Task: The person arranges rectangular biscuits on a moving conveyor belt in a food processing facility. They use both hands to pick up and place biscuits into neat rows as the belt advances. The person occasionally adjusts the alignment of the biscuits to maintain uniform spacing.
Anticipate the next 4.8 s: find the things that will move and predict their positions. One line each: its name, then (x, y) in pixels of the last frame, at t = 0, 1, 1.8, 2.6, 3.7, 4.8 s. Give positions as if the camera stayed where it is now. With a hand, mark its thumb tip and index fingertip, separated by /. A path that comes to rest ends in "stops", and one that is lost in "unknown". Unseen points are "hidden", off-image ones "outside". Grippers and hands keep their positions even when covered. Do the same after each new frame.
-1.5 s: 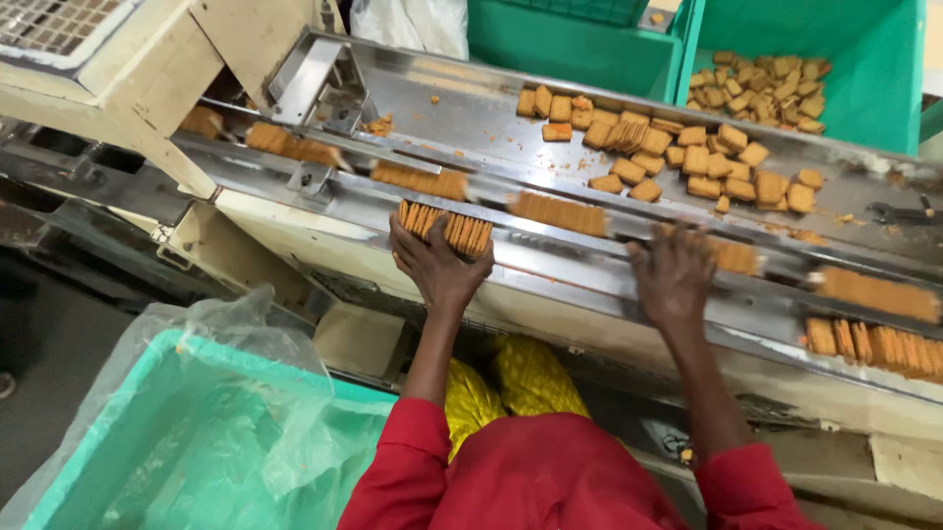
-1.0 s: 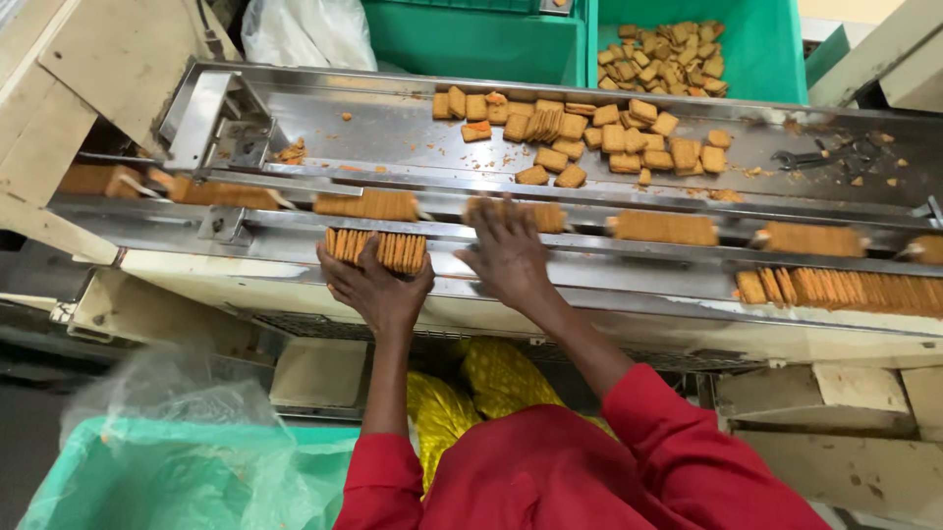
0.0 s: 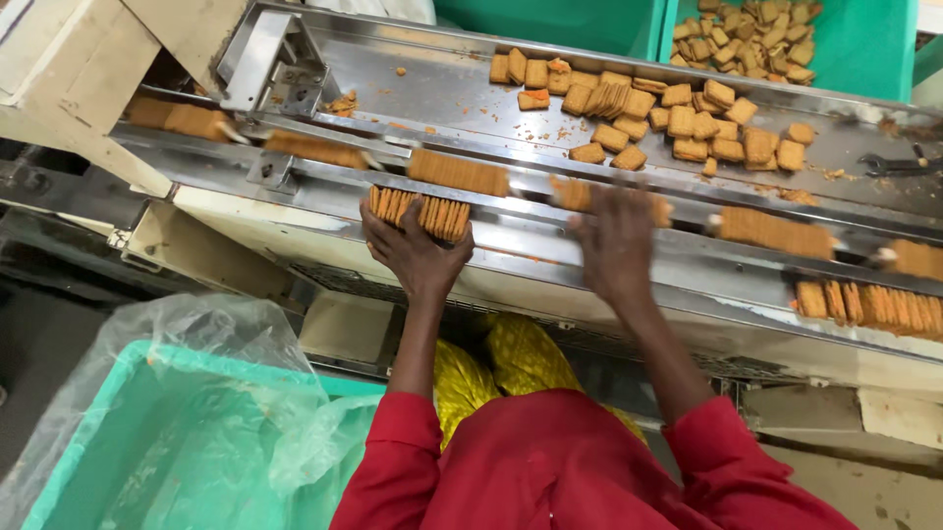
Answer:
right hand: (571, 218)/(596, 181) (495, 211)/(519, 165) (500, 208)/(526, 165) (576, 223)/(619, 178) (597, 225)/(626, 190) (539, 247)/(543, 219)

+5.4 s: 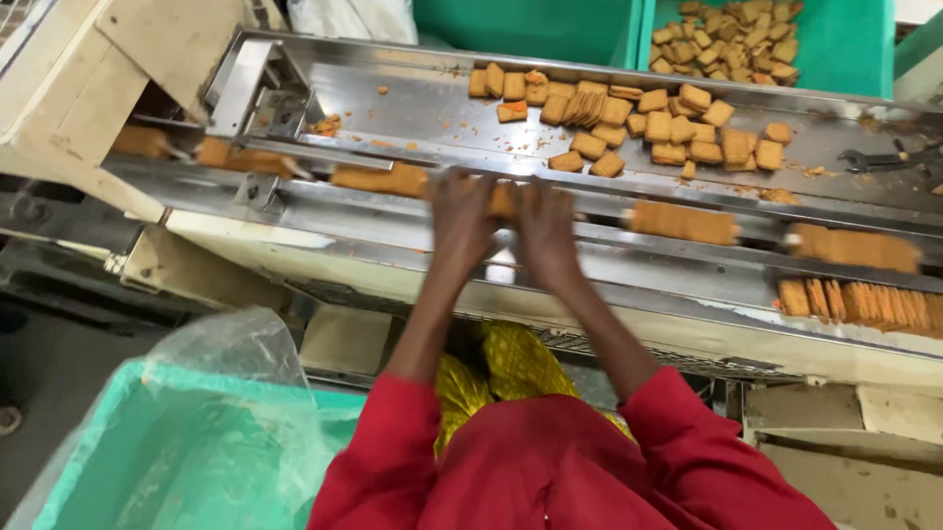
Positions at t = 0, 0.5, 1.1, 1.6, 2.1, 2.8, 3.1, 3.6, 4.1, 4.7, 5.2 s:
row of upright biscuits: hidden hidden hidden (583, 135) (581, 150) (611, 139) (611, 144) (592, 119) (568, 125) (519, 252) (478, 241)
left hand: (504, 221)/(498, 177) (672, 269)/(678, 223) (538, 294)/(537, 272) (484, 134)/(474, 112) (492, 70)/(482, 61) (567, 114)/(564, 117) (573, 131)/(567, 122) (459, 221)/(455, 178) (441, 242)/(441, 219) (507, 285)/(516, 246) (528, 262)/(508, 232)
right hand: (518, 222)/(513, 181) (684, 228)/(732, 198) (572, 100)/(601, 89) (575, 143)/(569, 115) (587, 158)/(564, 121) (621, 132)/(604, 122) (615, 151)/(604, 116) (592, 127)/(598, 101) (559, 153)/(568, 108) (518, 288)/(527, 244) (564, 235)/(554, 197)

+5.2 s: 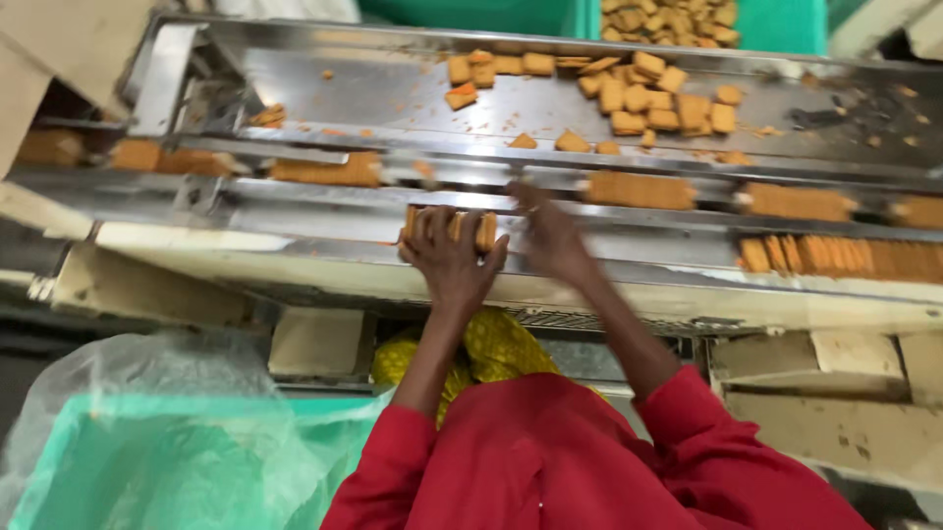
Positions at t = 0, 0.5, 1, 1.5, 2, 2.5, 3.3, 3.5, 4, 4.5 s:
row of upright biscuits: (449, 230) (448, 231) (446, 232) (448, 238) (447, 234) (448, 232) (469, 239) (479, 239) (489, 237) (500, 248)
left hand: (502, 246)/(479, 218) (492, 239)/(468, 212) (490, 239)/(464, 219) (494, 257)/(471, 227) (490, 238)/(465, 217) (493, 238)/(467, 215) (513, 247)/(484, 223) (521, 260)/(493, 220) (488, 255)/(468, 216) (503, 275)/(492, 226)
right hand: (536, 216)/(523, 178) (562, 119)/(560, 106) (655, 200)/(717, 175) (696, 200)/(754, 184) (601, 130)/(597, 92) (582, 128)/(584, 102) (527, 245)/(531, 221) (519, 263)/(524, 224) (520, 258)/(523, 217) (514, 273)/(515, 224)

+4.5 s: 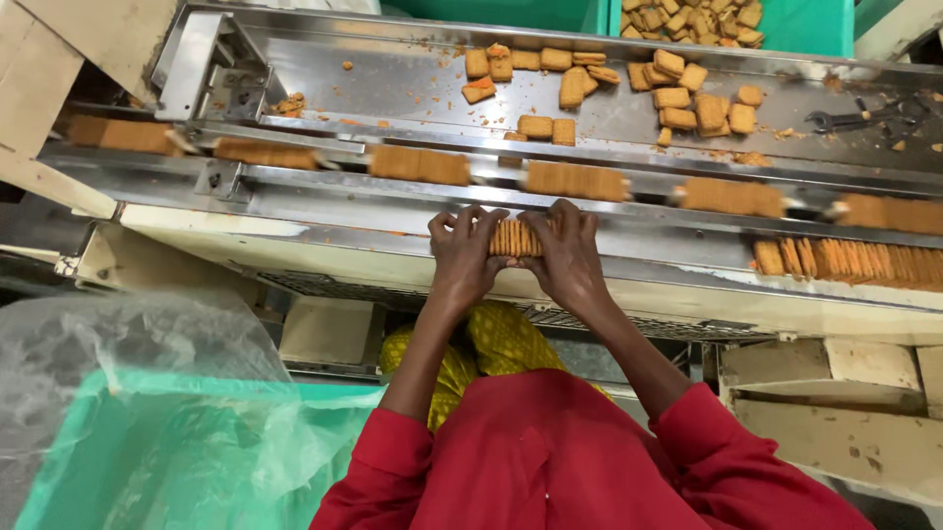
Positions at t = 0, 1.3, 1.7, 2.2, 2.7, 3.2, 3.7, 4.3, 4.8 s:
row of upright biscuits: (511, 237) (463, 221) (386, 207) (292, 194) stops
left hand: (513, 265)/(504, 215) (511, 240)/(458, 196) (430, 218)/(343, 181) (343, 203)/(244, 177) (351, 203)/(252, 182) (353, 203)/(252, 179) (351, 204)/(250, 179) (353, 205)/(262, 186) (354, 205)/(269, 186)
right hand: (524, 263)/(527, 214) (519, 249)/(508, 211) (542, 201)/(581, 153) (519, 197)/(529, 158) (584, 198)/(611, 160) (449, 197)/(478, 140) (594, 196)/(622, 170) (401, 204)/(431, 151) (669, 119)/(696, 84)

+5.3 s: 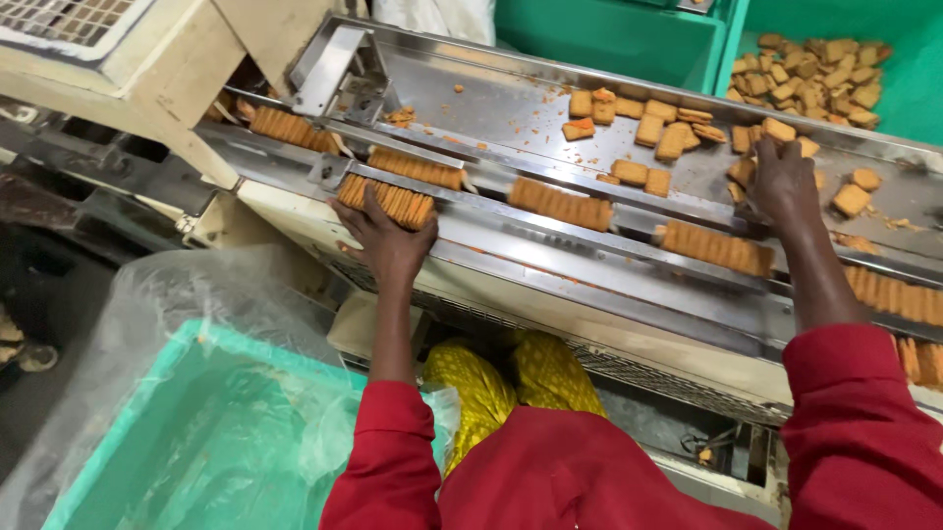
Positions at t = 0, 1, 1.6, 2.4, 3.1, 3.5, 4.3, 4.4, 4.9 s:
short stack of biscuits: (751, 165) (767, 166) (782, 145) (750, 178) (733, 133) (728, 168) (726, 143) (742, 176) (759, 156)
right hand: (749, 168)/(756, 149) (767, 169)/(774, 147) (767, 146)/(770, 132) (733, 188)/(744, 173) (729, 139)/(730, 121) (726, 188)/(728, 153) (709, 151)/(744, 129) (716, 163)/(747, 125) (741, 166)/(782, 136)

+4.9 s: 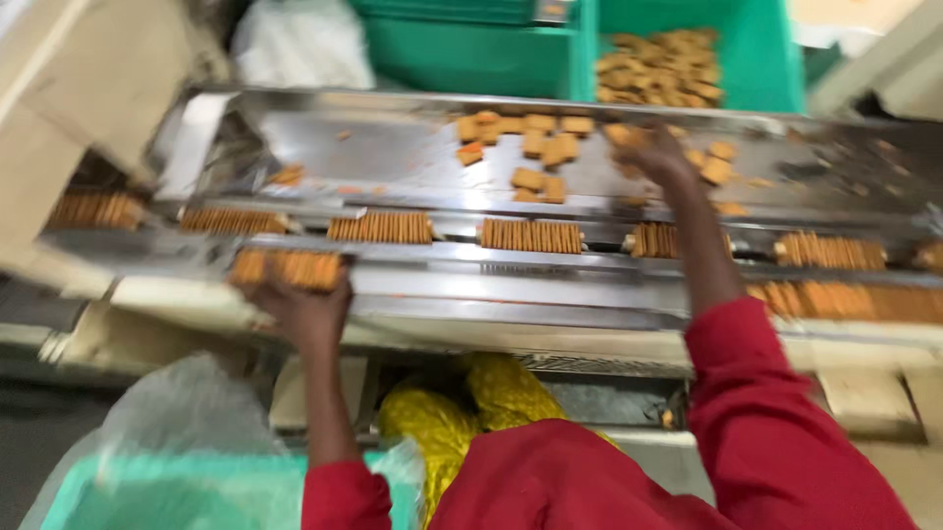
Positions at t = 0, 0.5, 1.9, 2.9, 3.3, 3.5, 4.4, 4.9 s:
short stack of biscuits: (628, 144) (544, 151) (508, 144) (505, 278) (444, 281) stops
small handful of biscuits: hidden hidden hidden hidden hidden hidden (531, 172) (558, 166)
left hand: (348, 273)/(266, 257) (356, 272)/(267, 257) (352, 269)/(253, 257) (492, 300)/(492, 266) (483, 291)/(474, 271) (479, 294)/(474, 271) (485, 284)/(474, 266) (483, 285)/(471, 265)
right hand: (615, 157)/(641, 123) (525, 150)/(549, 147) (489, 157)/(510, 126) (518, 303)/(523, 262) (536, 245)/(526, 226) (563, 205)/(576, 171) (545, 169)/(531, 156) (555, 177)/(545, 165)

